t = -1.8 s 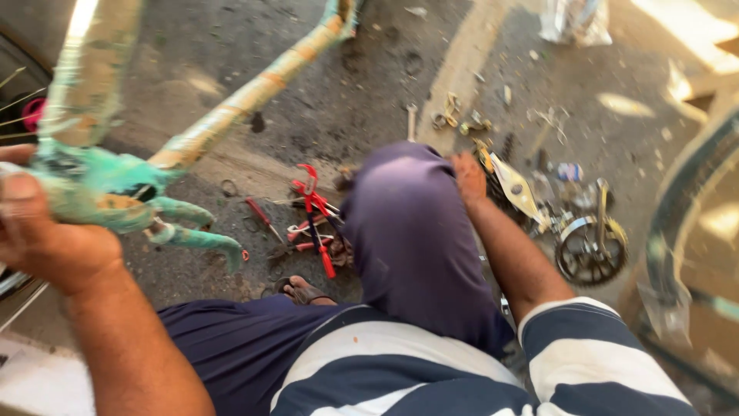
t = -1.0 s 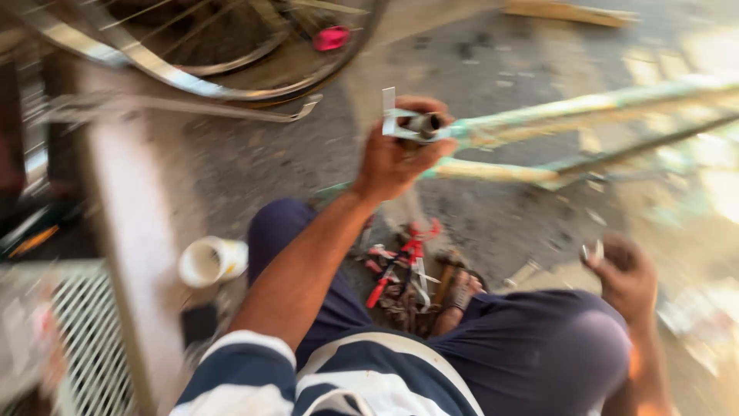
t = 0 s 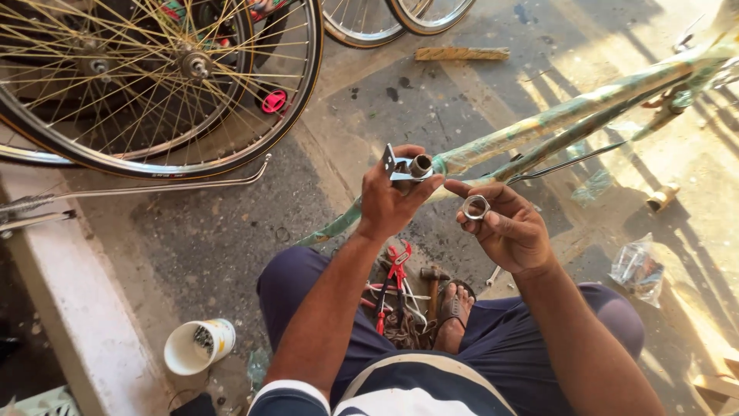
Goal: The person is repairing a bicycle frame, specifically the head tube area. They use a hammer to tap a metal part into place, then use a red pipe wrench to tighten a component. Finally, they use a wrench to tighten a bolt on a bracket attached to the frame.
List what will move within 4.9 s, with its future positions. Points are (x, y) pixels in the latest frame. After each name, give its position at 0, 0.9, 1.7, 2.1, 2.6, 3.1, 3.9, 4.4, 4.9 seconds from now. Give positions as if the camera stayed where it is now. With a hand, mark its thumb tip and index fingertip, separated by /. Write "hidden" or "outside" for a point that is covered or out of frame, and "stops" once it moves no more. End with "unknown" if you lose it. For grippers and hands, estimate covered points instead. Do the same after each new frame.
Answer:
mint green bicycle frame: (543, 125) (529, 127) (540, 116) (536, 123) (542, 120) (542, 121) (537, 123) (538, 128) (526, 132)
silver headset lock nut: (476, 208) (466, 227) (458, 179) (419, 166) (427, 158) (422, 160) (420, 165) stops
right hand: (493, 215)/(476, 194) (461, 241)/(477, 210) (459, 197)/(451, 164) (437, 167)/(407, 152) (426, 172)/(414, 148) (425, 167)/(412, 151) (427, 165)/(415, 143) (422, 163)/(415, 148) (413, 179)/(425, 158)

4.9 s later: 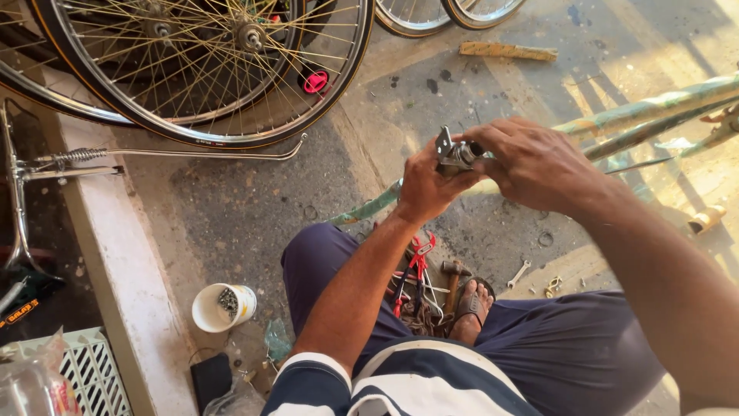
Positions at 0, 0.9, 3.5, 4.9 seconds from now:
mint green bicycle frame: (587, 127) (564, 124) (446, 187) (477, 182)
silver headset lock nut: (469, 153) (463, 146) hidden (403, 135)
left hand: (485, 174)/(466, 141) (466, 188)/(449, 145) (450, 205)/(436, 185) (428, 197)/(410, 184)
right hand: (462, 165)/(475, 145) (458, 159)/(472, 146) (488, 167)/(496, 163) (549, 345)/(555, 344)

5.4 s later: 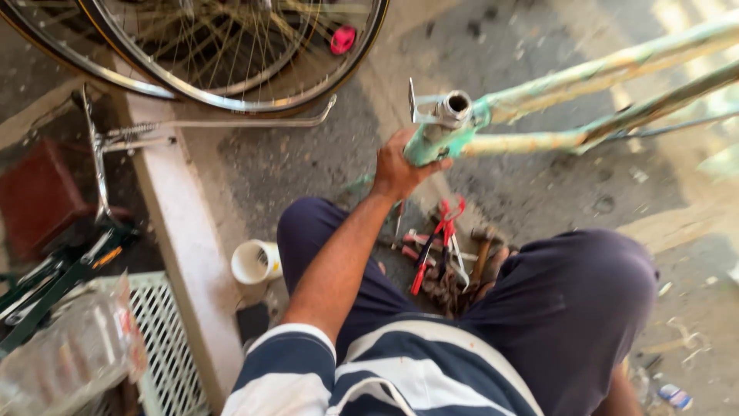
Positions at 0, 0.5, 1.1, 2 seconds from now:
mint green bicycle frame: (583, 81) (637, 47) (640, 57) (631, 51)
silver headset lock nut: (456, 106) (483, 87) (494, 98) (486, 92)
large flat silver wrench: hidden hidden (549, 143) (472, 183)
left hand: (447, 162)/(430, 132) (456, 148)/(436, 129) (463, 151)/(444, 139) (461, 148)/(441, 134)

